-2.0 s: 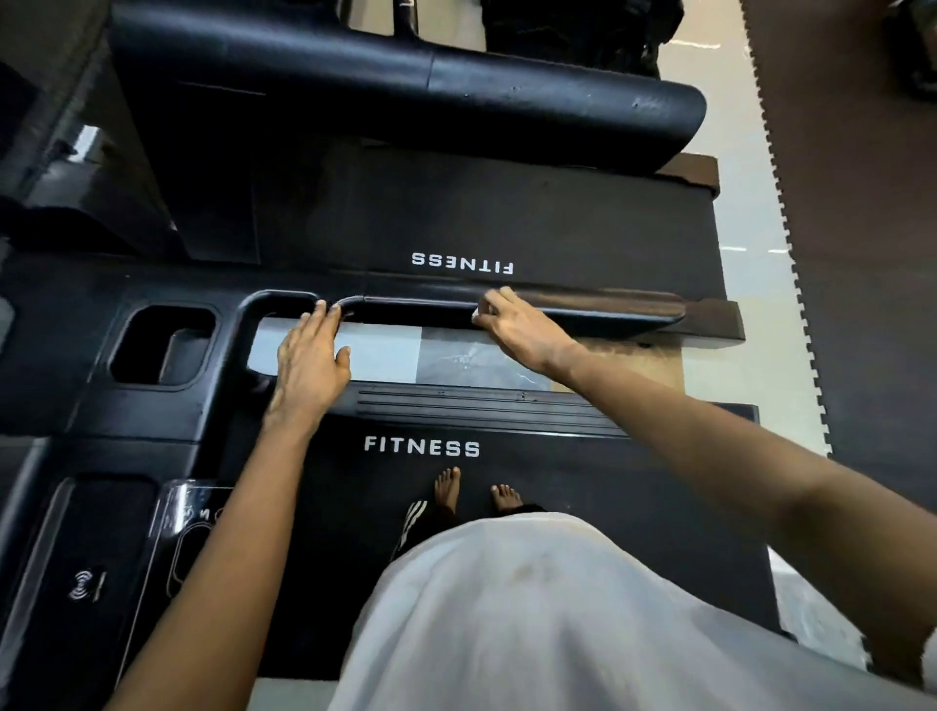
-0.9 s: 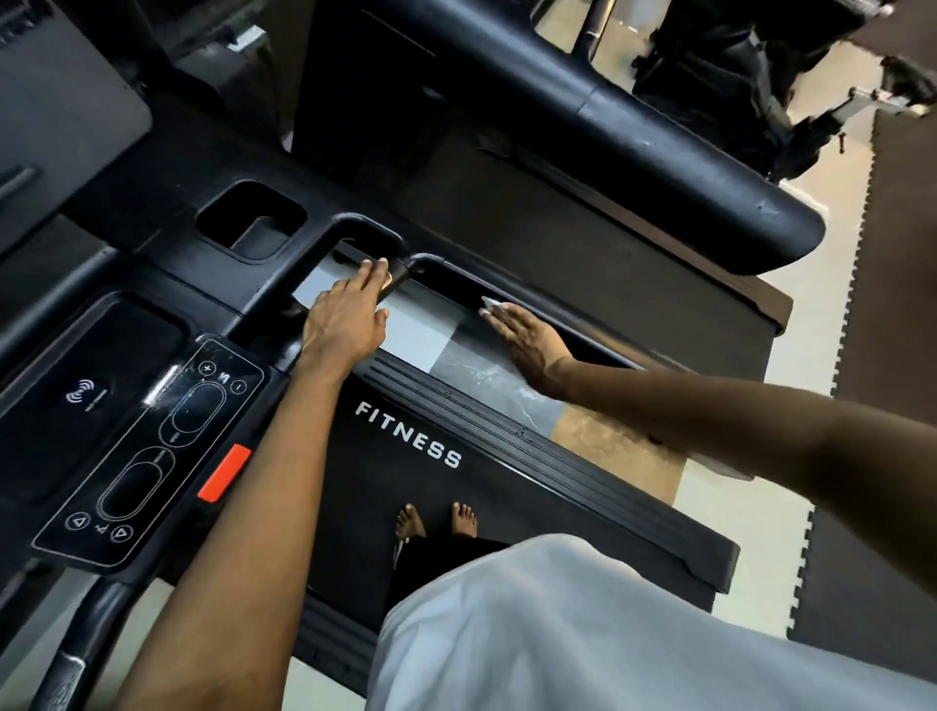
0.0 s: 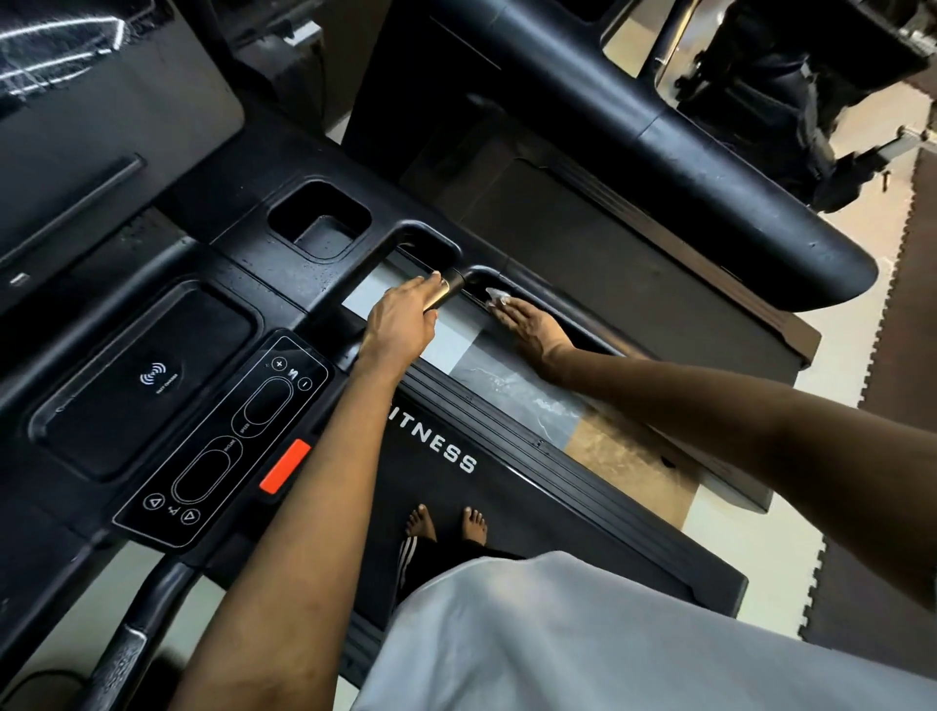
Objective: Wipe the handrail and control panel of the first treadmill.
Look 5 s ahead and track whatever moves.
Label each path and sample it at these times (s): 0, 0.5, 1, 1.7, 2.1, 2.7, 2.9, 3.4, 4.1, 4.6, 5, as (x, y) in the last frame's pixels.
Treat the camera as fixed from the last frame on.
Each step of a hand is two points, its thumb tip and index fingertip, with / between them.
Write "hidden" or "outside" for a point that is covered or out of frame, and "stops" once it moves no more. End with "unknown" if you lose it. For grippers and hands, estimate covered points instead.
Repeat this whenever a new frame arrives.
small white wipe: (496, 296) (510, 270) (492, 257) (461, 248) (470, 253) (456, 248) (457, 255) (462, 274) (458, 300) (455, 276) (427, 281)
left hand: (432, 315)/(434, 274) (434, 312)/(431, 274) (440, 308)/(431, 272) (401, 338)/(373, 312) (402, 336)/(373, 313) (403, 339)/(373, 311) (403, 338)/(374, 310) (402, 338)/(376, 309) (404, 337)/(383, 306) (403, 335)/(386, 306) (387, 336)/(381, 305)
right hand: (514, 341)/(491, 308) (520, 319)/(494, 281) (488, 321)/(477, 255) (470, 319)/(443, 259) (478, 324)/(453, 257) (462, 306)/(438, 273) (449, 303)/(418, 281) (470, 284)/(465, 272) (458, 300)/(460, 289) (457, 278)/(459, 275) (440, 282)/(435, 279)

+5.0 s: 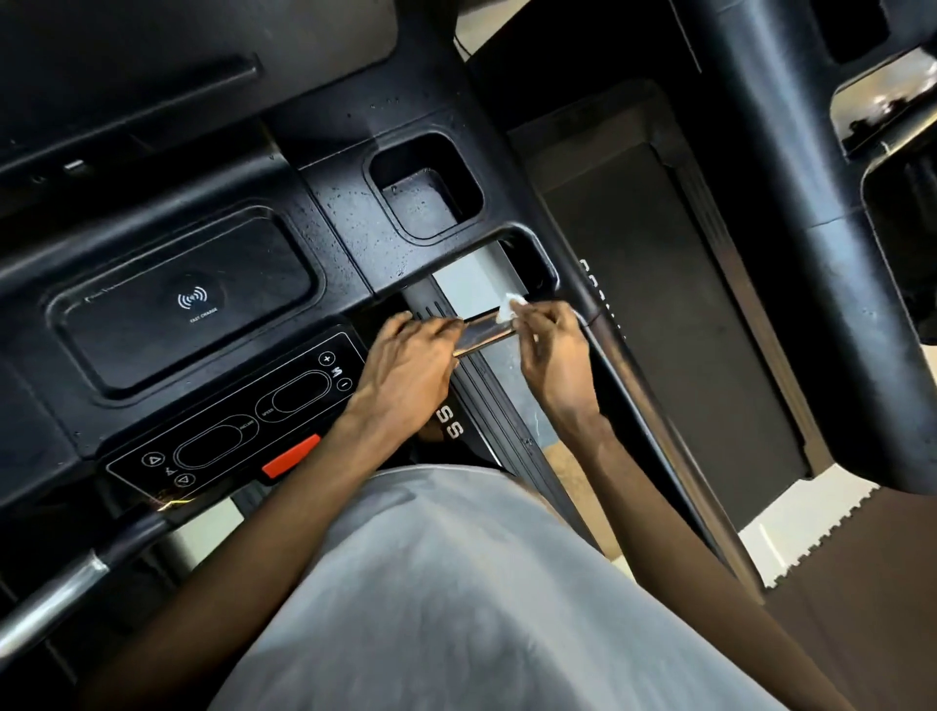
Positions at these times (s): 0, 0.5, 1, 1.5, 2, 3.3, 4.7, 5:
small white wipe: (511, 308) (514, 312) (479, 322) (520, 329) (510, 341) (391, 363) (387, 358) (398, 355)
left hand: (445, 354)/(453, 315) (420, 373)/(404, 332) (411, 373)/(385, 333) (418, 373)/(392, 333) (376, 391)/(364, 319) (376, 394)/(326, 298) (336, 409)/(246, 345) (340, 408)/(250, 346)
right hand: (524, 318)/(520, 308) (526, 311)/(516, 299) (495, 322)/(485, 311) (526, 330)/(533, 325) (501, 344)/(518, 336) (411, 377)/(404, 364) (423, 357)/(383, 344) (420, 344)/(389, 343)

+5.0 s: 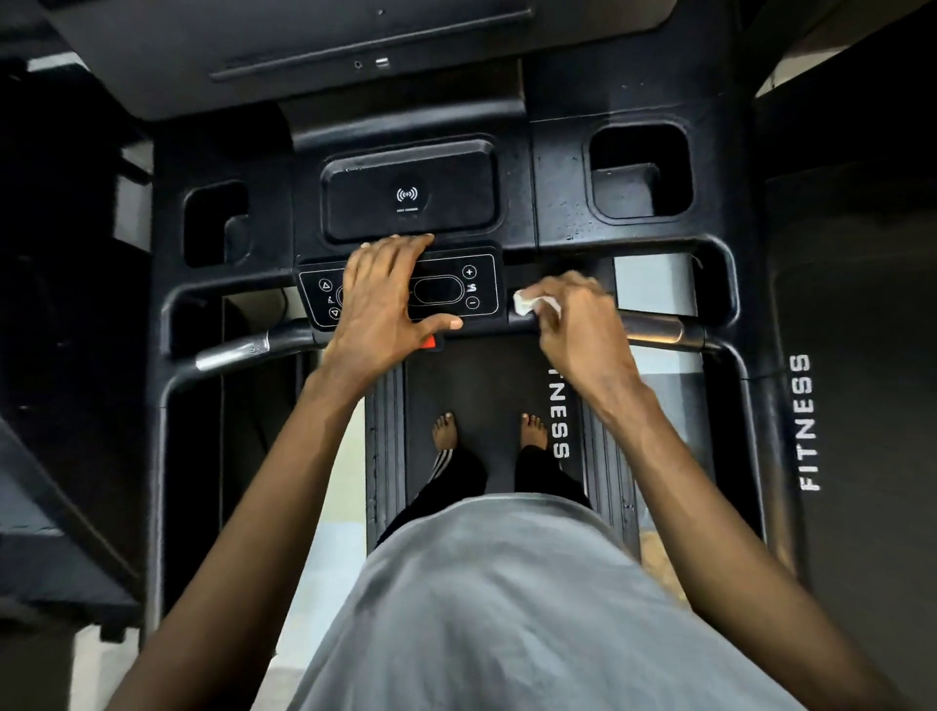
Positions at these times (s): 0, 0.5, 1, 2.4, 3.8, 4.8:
small white wipe: (529, 303) (487, 310) (477, 267) (398, 329) (325, 288) (362, 264)
left hand: (459, 322)/(423, 239) (427, 316)/(374, 238) (411, 316)/(370, 243) (313, 333)/(275, 268) (288, 335)/(298, 306) (300, 310)/(316, 328)
right hand: (552, 303)/(526, 290) (495, 326)/(480, 316) (478, 290)/(484, 259) (412, 343)/(405, 334) (340, 297)/(336, 288) (381, 257)/(362, 251)

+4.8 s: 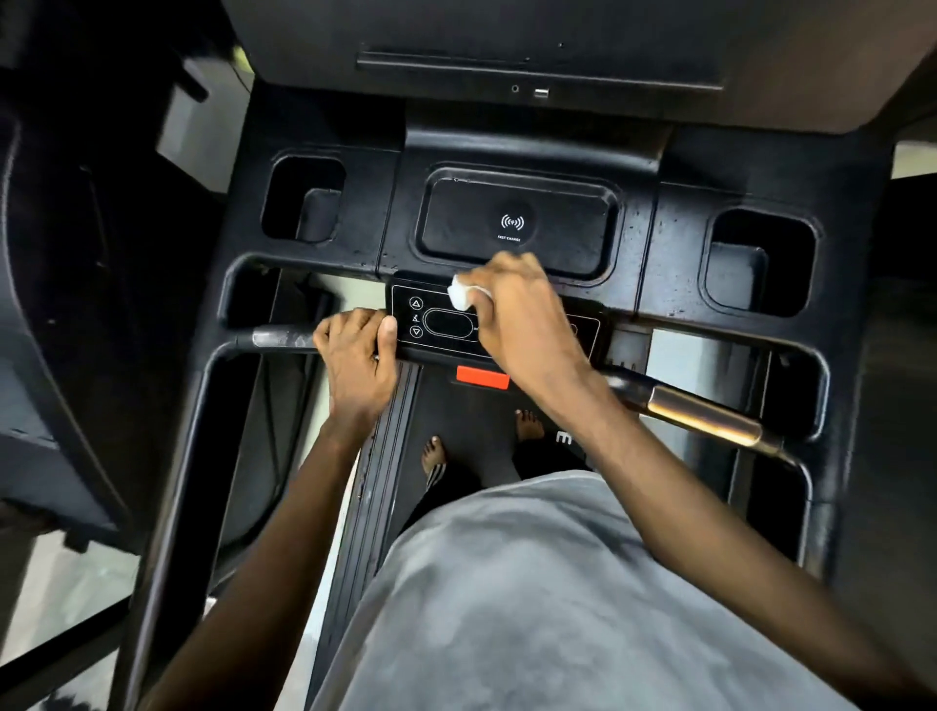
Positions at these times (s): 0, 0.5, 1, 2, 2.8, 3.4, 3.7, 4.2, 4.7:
small white wipe: (461, 293) (584, 312) (602, 341) (424, 282) (385, 349) (359, 335) (368, 327) (376, 339) (382, 349)
left hand: (379, 317)/(385, 334) (377, 317)/(386, 337) (376, 317)/(382, 338) (376, 336)/(388, 317) (340, 349)/(346, 312) (307, 352)/(311, 310) (285, 354)/(278, 312) stops
right hand: (484, 292)/(464, 279) (598, 311)/(582, 294) (602, 346)/(611, 346) (442, 285)/(428, 270) (390, 362)/(389, 353) (362, 341)/(366, 327) (343, 350)/(338, 319) (296, 360)/(328, 310) (411, 365)/(393, 350)

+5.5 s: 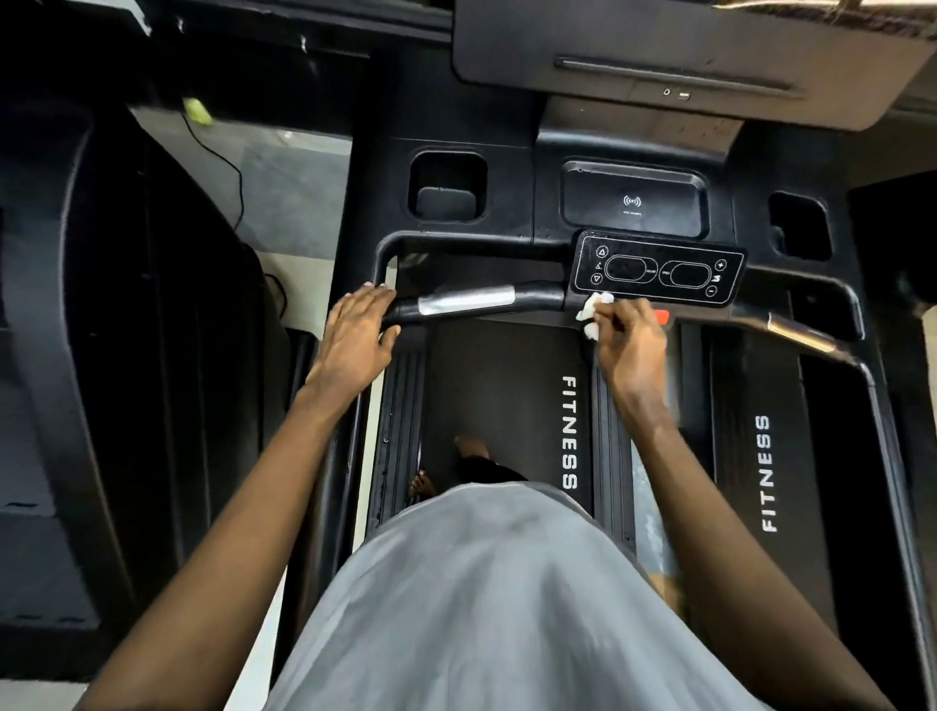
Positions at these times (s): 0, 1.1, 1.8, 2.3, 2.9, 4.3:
small white wipe: (594, 311) (401, 307) (395, 307) (344, 301) (342, 272) (342, 235)
left hand: (391, 331)/(387, 292) (365, 360)/(322, 331) (364, 363)/(319, 345) (362, 368)/(316, 352) (361, 364)/(312, 342) (350, 325)/(330, 322)
right hand: (605, 313)/(595, 310) (416, 303)/(404, 299) (409, 302)/(395, 302) (356, 305)/(349, 302) (363, 274)/(348, 272) (331, 276)/(332, 246)

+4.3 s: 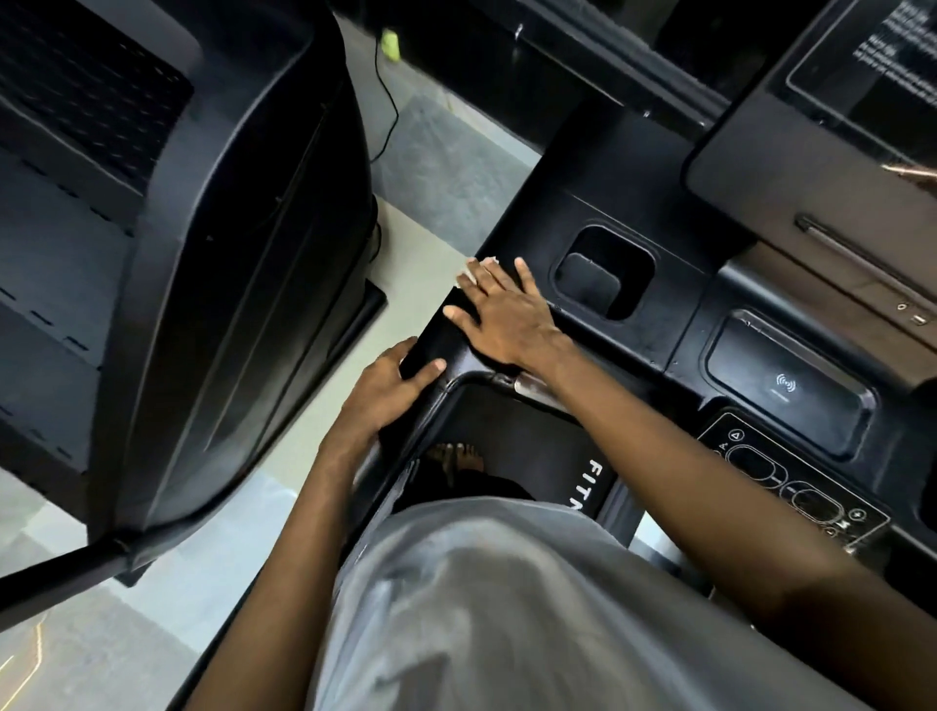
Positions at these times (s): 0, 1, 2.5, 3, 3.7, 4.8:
small white wipe: (479, 271) (492, 269) (543, 193) (530, 218) (624, 228) (589, 299)
left hand: (442, 365)/(423, 344) (473, 343)/(445, 312) (498, 306)/(467, 264) (499, 304)/(468, 259) (527, 296)/(517, 246) (523, 302)/(522, 255)
right hand: (449, 308)/(463, 273) (468, 307)/(490, 269) (514, 225)/(544, 200) (510, 253)/(530, 219) (597, 255)/(628, 228) (562, 350)/(587, 306)

